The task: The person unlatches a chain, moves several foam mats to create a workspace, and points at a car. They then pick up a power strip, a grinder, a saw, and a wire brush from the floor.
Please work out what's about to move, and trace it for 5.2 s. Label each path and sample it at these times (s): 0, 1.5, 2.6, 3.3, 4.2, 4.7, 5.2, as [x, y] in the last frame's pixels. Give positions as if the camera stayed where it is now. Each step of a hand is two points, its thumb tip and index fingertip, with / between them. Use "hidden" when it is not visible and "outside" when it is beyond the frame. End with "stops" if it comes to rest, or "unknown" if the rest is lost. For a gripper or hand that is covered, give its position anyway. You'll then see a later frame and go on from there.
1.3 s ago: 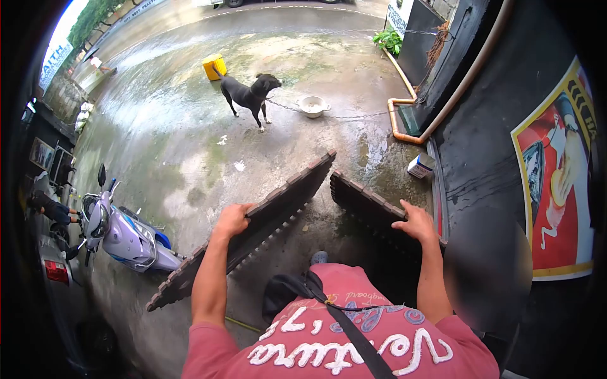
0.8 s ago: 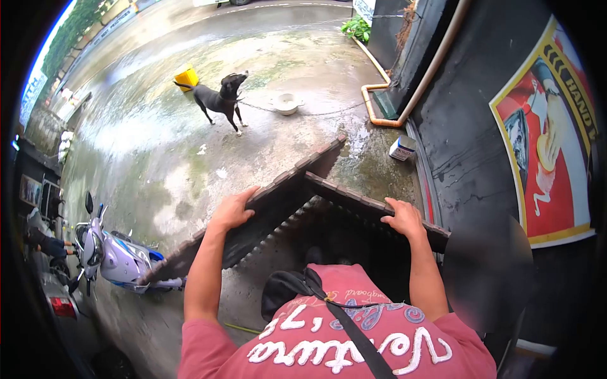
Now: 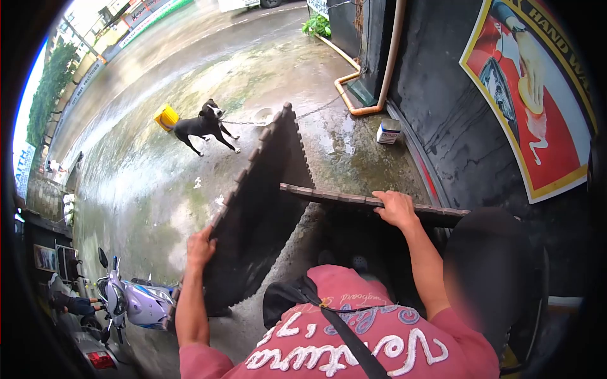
black interlocking foam mat: [251, 223] [259, 218] [247, 311] stops
black interlocking foam mat: [375, 223] [396, 238] [389, 219] stops
left hand: [215, 240]/[212, 231] [211, 252]/[205, 234] [258, 283]/[254, 285] [389, 378]/outside [431, 369]/[431, 365] outside outside
right hand: [376, 208]/[377, 192] [373, 216]/[375, 197] [348, 239]/[348, 243] [318, 340]/[315, 333] [331, 366]/[334, 363] outside outside

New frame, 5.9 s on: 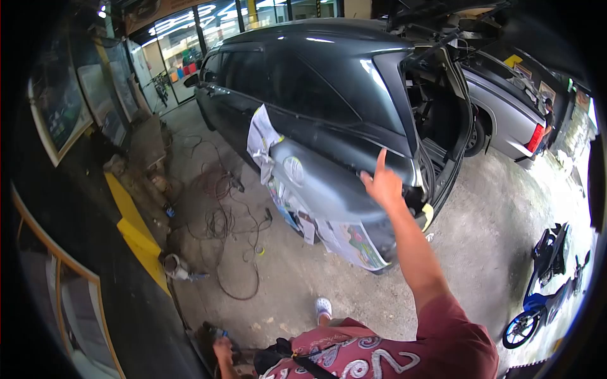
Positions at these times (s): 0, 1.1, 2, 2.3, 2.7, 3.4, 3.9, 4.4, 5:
left hand: [226, 337]/[228, 340] [199, 247]/[201, 247] [281, 281]/[282, 281] [321, 295]/[320, 294] [401, 304]/[399, 302] [375, 320]/[370, 319] [314, 363]/[319, 360] [264, 348]/[272, 348] [257, 247]/[270, 249]
right hand: [365, 177]/[388, 151] [309, 298]/[311, 298] [316, 378]/[316, 378] [328, 378]/[327, 378] outside [462, 360]/[460, 362] [432, 329]/[427, 328] [320, 363]/[305, 364] [251, 229]/[245, 224]

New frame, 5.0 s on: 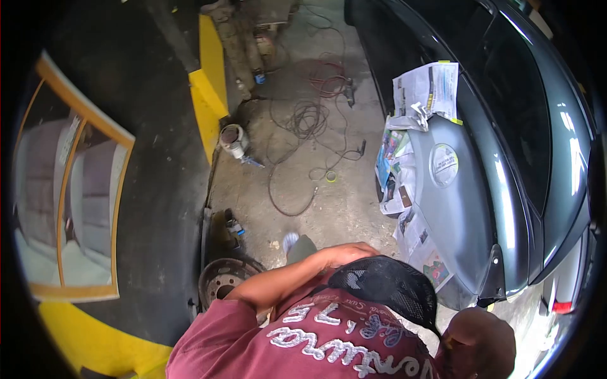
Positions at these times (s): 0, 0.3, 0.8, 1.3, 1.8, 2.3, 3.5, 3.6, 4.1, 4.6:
dark gray power strip: [362, 148] [362, 148] [362, 148] [362, 148] [362, 148] [362, 161] [347, 161] [339, 159] [359, 195] [376, 372]
left hand: [372, 256]/[380, 260] [344, 207]/[343, 215] [299, 166]/[298, 169] [336, 158]/[336, 157] [356, 154]/[357, 150] [357, 164]/[360, 159] [351, 155]/[348, 154] [347, 153]/[347, 151] [367, 191]/[371, 187] [392, 367]/[395, 364]
right hand: [442, 378]/[438, 355] [421, 199]/[417, 199] [346, 207]/[344, 208] [349, 220]/[349, 221] [354, 215]/[361, 215] [352, 211]/[359, 212] [351, 222]/[357, 226] [351, 229]/[355, 232] [267, 269]/[266, 268] [245, 289]/[246, 286]

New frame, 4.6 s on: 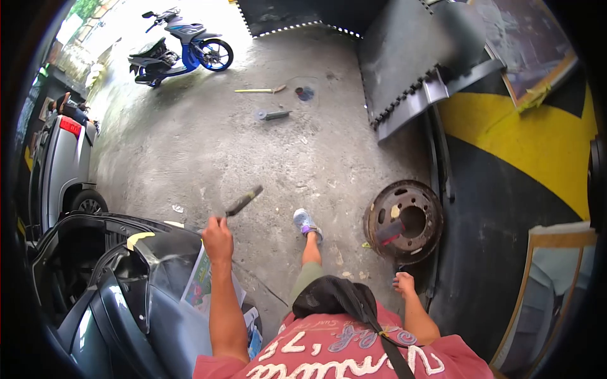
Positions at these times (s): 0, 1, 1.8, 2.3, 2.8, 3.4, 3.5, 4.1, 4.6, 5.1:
dark gray power strip: [245, 200] [246, 99] [254, 135] [253, 148] stops
gray angle grinder: [273, 116] [273, 116] [273, 116] [273, 116] [273, 116] [269, 117] [269, 117] [275, 68] [297, 66] [304, 61]
left hand: [223, 218]/[221, 222] [243, 100]/[241, 104] [252, 137]/[254, 139] [252, 153]/[250, 155] [263, 127]/[265, 127] [255, 254]/[254, 261] [253, 254]/[251, 259] [247, 149]/[246, 151] stops
right hand: [397, 271]/[396, 272] [345, 68]/[347, 71] [288, 93]/[285, 93] [281, 103]/[278, 103] [261, 120]/[262, 125] [273, 121]/[273, 114] [273, 120]/[273, 114] [274, 67]/[272, 72] [295, 63]/[295, 68] [302, 57]/[302, 61]

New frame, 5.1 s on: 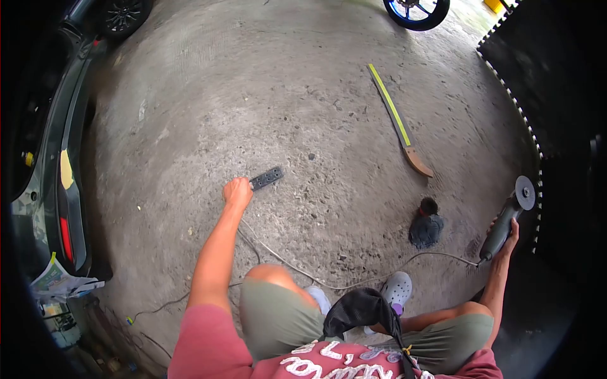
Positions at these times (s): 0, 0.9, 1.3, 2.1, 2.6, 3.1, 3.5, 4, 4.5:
gray angle grinder: [504, 224] [518, 273] [518, 291] [507, 264] [546, 282] [576, 273] [554, 221] [484, 199] [488, 196]
hand saw with yellow strip and wooden handle: [397, 120] [397, 120] [397, 120] [397, 120] [391, 126] [414, 178] [410, 174] stops
wire cup brush with red base: [429, 207] [429, 207] [434, 206] [315, 144] stops
left hand: [246, 185]/[245, 184] [426, 220]/[416, 192] [431, 213]/[425, 188] [390, 161]/[398, 146] [422, 176]/[424, 174] [478, 241]/[477, 228] [528, 267]/[525, 245] [479, 239]/[475, 238] [484, 235]/[481, 231]
right hand: [513, 215]/[501, 213] [529, 271]/[520, 262] [526, 291]/[520, 282] [515, 265]/[504, 260] [555, 289]/[550, 264] unknown

